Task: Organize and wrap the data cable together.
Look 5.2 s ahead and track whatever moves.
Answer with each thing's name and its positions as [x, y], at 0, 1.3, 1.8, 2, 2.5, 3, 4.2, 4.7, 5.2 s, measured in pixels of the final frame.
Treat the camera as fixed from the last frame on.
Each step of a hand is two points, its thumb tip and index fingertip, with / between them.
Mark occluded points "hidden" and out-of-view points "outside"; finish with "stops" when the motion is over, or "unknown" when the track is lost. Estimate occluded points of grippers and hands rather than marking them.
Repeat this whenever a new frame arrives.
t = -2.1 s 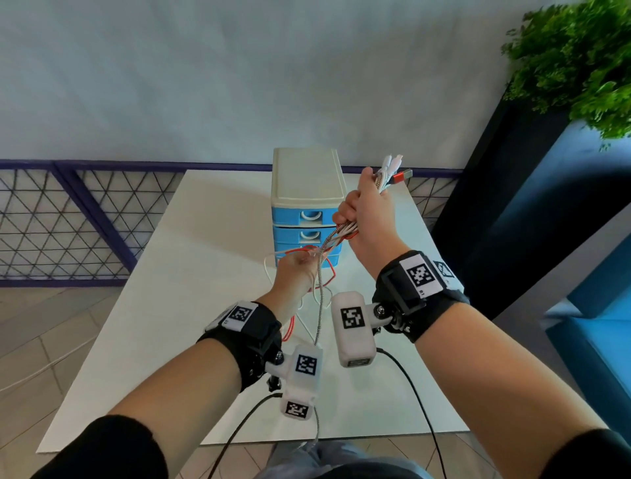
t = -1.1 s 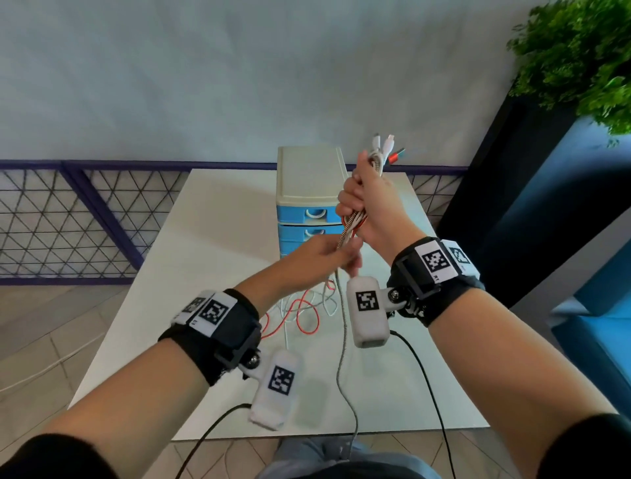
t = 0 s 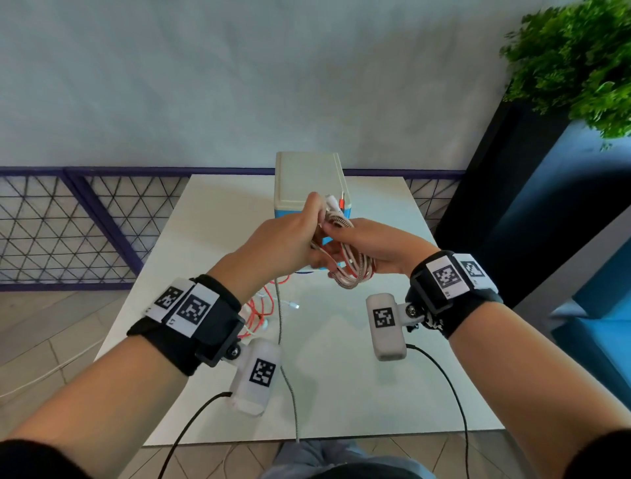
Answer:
bundle of red, white and grey data cables: [347, 259] [351, 251] [343, 254] [340, 250] [340, 242] [343, 239] [358, 239] [337, 256] [351, 270]
left hand: [332, 260]/[317, 222] [314, 217]/[302, 249] [322, 232]/[319, 255] [335, 237]/[332, 246] [351, 251]/[338, 274] [354, 264]/[341, 280] [315, 256]/[312, 273] [324, 255]/[313, 232] [294, 233]/[295, 229]
right hand: [321, 226]/[312, 244] [327, 237]/[325, 244] [332, 204]/[328, 238] [341, 195]/[320, 237] [326, 207]/[330, 231] [348, 186]/[341, 213] [343, 188]/[351, 208] [308, 229]/[306, 249] [320, 252]/[332, 265]

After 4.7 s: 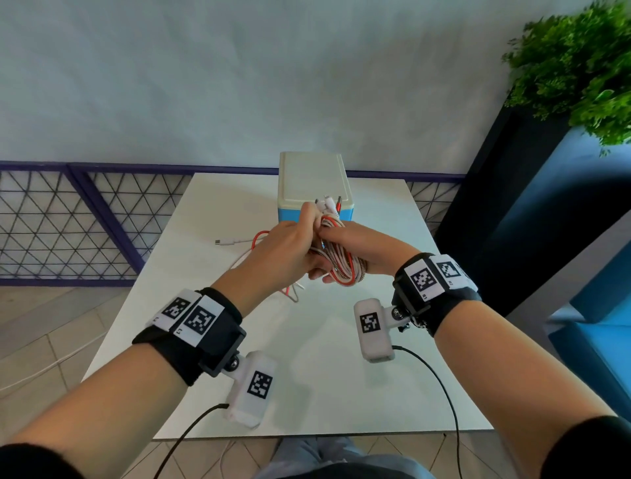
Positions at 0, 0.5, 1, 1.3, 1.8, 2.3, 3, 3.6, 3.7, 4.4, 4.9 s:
bundle of red, white and grey data cables: [340, 255] [353, 269] [355, 257] [362, 252] [367, 250] [359, 258] [385, 250] [357, 261] [352, 258] [368, 246] [364, 250]
left hand: [327, 253]/[317, 230] [298, 231]/[299, 228] [296, 253]/[295, 256] [287, 231]/[290, 233] [282, 247]/[279, 251] [271, 230]/[276, 234] [263, 269]/[263, 263] [291, 225]/[309, 220] [311, 247]/[324, 243] [243, 290]/[247, 295] [327, 237]/[318, 273]
right hand: [312, 228]/[309, 247] [324, 251]/[335, 263] [334, 249]/[336, 250] [340, 238]/[341, 239] [350, 244]/[352, 245] [340, 261]/[349, 261] [365, 242]/[365, 248] [335, 256]/[346, 259] [330, 261]/[341, 262] [352, 240]/[361, 245] [336, 251]/[344, 254]

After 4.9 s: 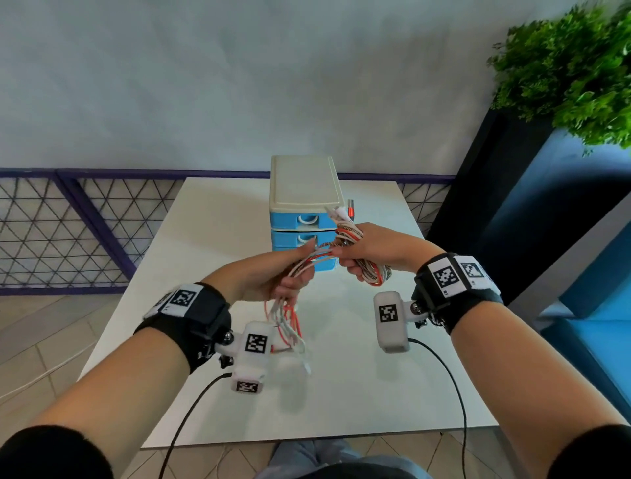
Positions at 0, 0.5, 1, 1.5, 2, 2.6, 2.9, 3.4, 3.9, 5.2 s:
bundle of red, white and grey data cables: [355, 252] [362, 250] [341, 256] [348, 245] [353, 244] [366, 247] [347, 256] [344, 267] [341, 261] [367, 229]
left hand: [318, 240]/[310, 276] [301, 257]/[299, 279] [331, 244]/[327, 259] [337, 252]/[326, 279] [350, 265]/[335, 287] [309, 258]/[308, 279] [315, 250]/[311, 255] [314, 232]/[311, 255] [297, 222]/[309, 234] [313, 259]/[314, 290]
right hand: [327, 253]/[336, 256] [336, 242]/[338, 244] [332, 209]/[314, 248] [327, 222]/[329, 235] [348, 199]/[357, 213] [352, 212]/[366, 217] [323, 233]/[319, 239] [314, 256]/[315, 256] [321, 232]/[321, 242] [360, 204]/[358, 204]

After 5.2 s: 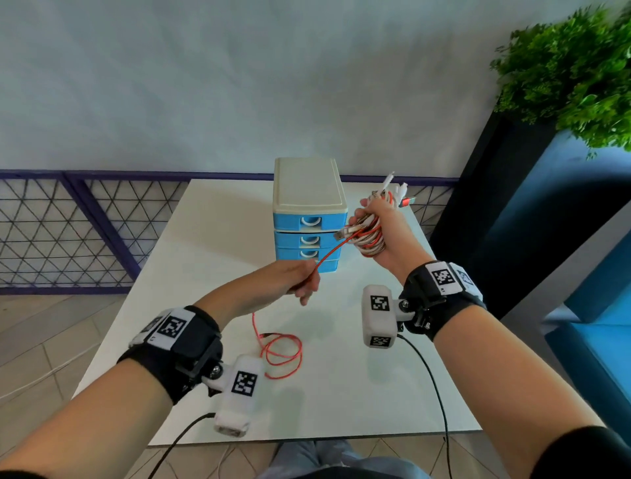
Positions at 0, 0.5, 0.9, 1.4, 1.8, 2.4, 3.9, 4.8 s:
bundle of red, white and grey data cables: [369, 230] [348, 255] [367, 252] [349, 254] [357, 244] [348, 262] [374, 237] [346, 261]
left hand: [315, 259]/[316, 290] [321, 232]/[320, 238] [297, 231]/[304, 236] [344, 236]/[346, 250] [335, 251]/[332, 262] [312, 240]/[306, 252] [327, 295]/[319, 315] [318, 228]/[313, 248]
right hand: [363, 206]/[360, 205] [331, 243]/[320, 243] [346, 237]/[350, 243] [342, 209]/[330, 243] [342, 226]/[344, 231] [327, 249]/[319, 253] [360, 221]/[359, 224] [329, 252]/[327, 254]

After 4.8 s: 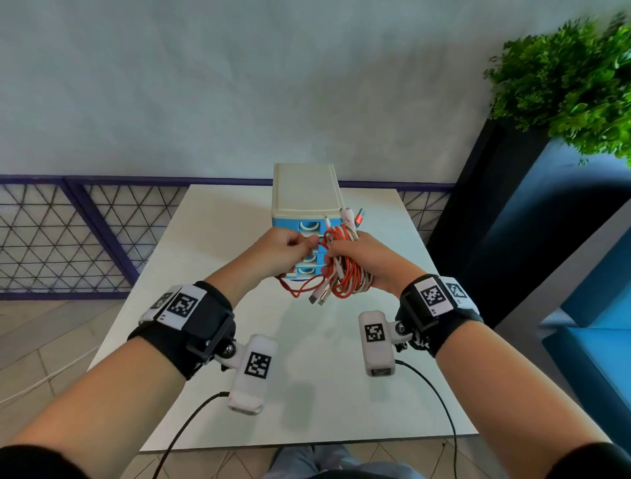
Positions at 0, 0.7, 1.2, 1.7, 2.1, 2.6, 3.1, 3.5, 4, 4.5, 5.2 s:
bundle of red, white and grey data cables: [344, 265] [345, 257] [365, 245] [374, 236] [377, 239] [367, 243] [373, 240] [369, 238] [365, 235] [369, 245] [358, 255]
left hand: [317, 233]/[311, 252] [343, 245]/[345, 257] [319, 274]/[318, 292] [305, 290]/[300, 297] [272, 249]/[276, 255] [257, 226]/[262, 239] [278, 247]/[276, 260] [244, 270]/[245, 278] [329, 256]/[324, 275] [306, 275]/[310, 291] [304, 240]/[301, 261]
right hand: [327, 255]/[325, 258] [327, 216]/[314, 245] [353, 232]/[364, 231] [367, 218]/[377, 220] [371, 223]/[381, 225] [358, 227]/[368, 228] [366, 221]/[375, 223] [359, 222]/[370, 224] [354, 223]/[362, 220] [352, 230]/[347, 231] [339, 247]/[343, 242]

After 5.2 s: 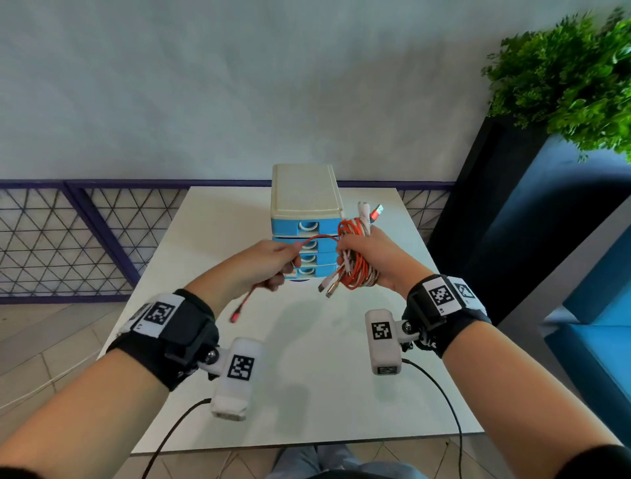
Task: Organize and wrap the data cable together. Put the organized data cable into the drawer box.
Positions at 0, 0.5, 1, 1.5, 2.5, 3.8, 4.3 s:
bundle of red, white and grey data cables: [356, 255] [344, 255] [362, 243] [339, 262] [330, 286] [303, 237] [311, 244]
left hand: [302, 241]/[299, 262] [343, 246]/[346, 256] [322, 289]/[323, 298] [317, 251]/[312, 240] [307, 269]/[314, 257] [286, 212]/[300, 213] [284, 238]/[299, 214]
right hand: [337, 247]/[341, 242] [323, 217]/[310, 240] [346, 228]/[352, 224] [311, 254]/[308, 252] [300, 285]/[312, 263] [308, 251]/[308, 228] [318, 265]/[316, 249]

